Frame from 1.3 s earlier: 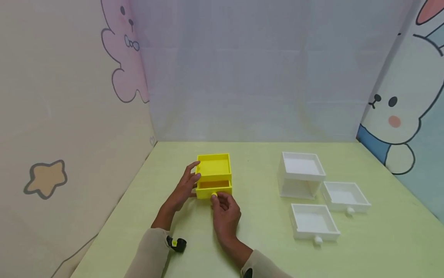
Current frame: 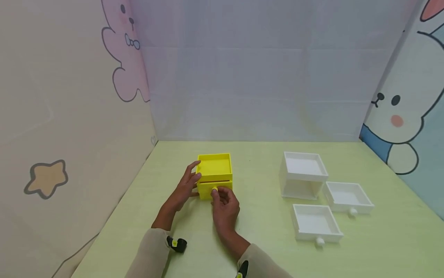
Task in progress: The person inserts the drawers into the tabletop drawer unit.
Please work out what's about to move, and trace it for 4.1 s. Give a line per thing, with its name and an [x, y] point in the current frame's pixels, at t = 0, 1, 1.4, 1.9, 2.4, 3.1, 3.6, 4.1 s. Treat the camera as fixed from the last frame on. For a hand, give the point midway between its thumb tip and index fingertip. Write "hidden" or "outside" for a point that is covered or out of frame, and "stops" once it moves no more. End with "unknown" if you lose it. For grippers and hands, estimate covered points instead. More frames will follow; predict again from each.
left hand: [199, 167] [199, 166] [198, 166] [198, 166] [197, 167] [194, 163] [250, 166] [285, 168]
right hand: [214, 189] [212, 188] [213, 191] [225, 192] [250, 205] [280, 228] [305, 236] [327, 238]

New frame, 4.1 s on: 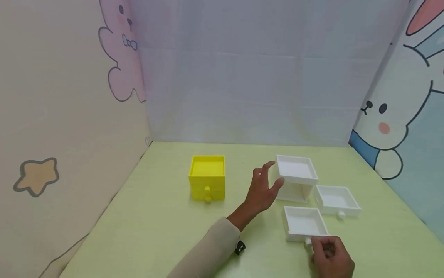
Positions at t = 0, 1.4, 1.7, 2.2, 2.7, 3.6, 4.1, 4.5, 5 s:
white drawer with knob: [305, 224] [305, 223] [305, 223] [304, 221] [304, 222] [304, 220] [303, 217] [304, 213] [304, 207]
right hand: [316, 240] [305, 239] [305, 240] [304, 238] [303, 240] [303, 238] [302, 234] [303, 231] [301, 223]

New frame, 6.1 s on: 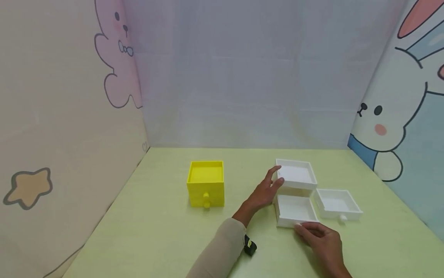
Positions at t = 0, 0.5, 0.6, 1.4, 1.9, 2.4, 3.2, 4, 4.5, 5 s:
right hand: [296, 225] [296, 225] [296, 225] [296, 222] [296, 222] [295, 222] [294, 217] [294, 215] stops

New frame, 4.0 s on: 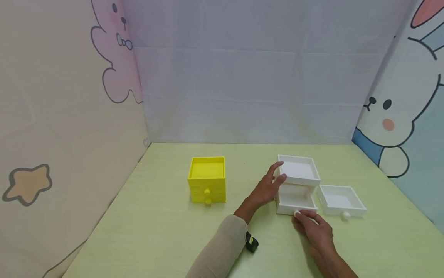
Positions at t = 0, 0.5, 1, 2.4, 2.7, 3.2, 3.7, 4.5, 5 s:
right hand: [296, 212] [295, 212] [295, 210] [292, 204] [292, 203] [291, 200] [291, 199] [292, 201] [294, 205]

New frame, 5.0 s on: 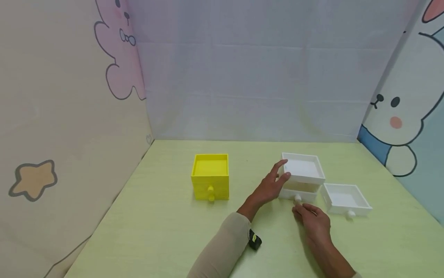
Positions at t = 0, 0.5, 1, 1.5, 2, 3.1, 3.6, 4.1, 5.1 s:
right hand: [298, 204] [307, 205] [317, 206] [331, 207] [345, 212] [342, 212] [344, 210] [344, 208] [349, 214]

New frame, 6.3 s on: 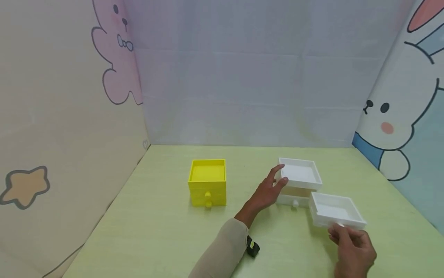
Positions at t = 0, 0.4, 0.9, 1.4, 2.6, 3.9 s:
white drawer with knob: [336, 211] [328, 209] [320, 208] [313, 206] [303, 204] [302, 203]
right hand: [338, 226] [330, 224] [321, 224] [313, 224] [300, 221] [300, 218]

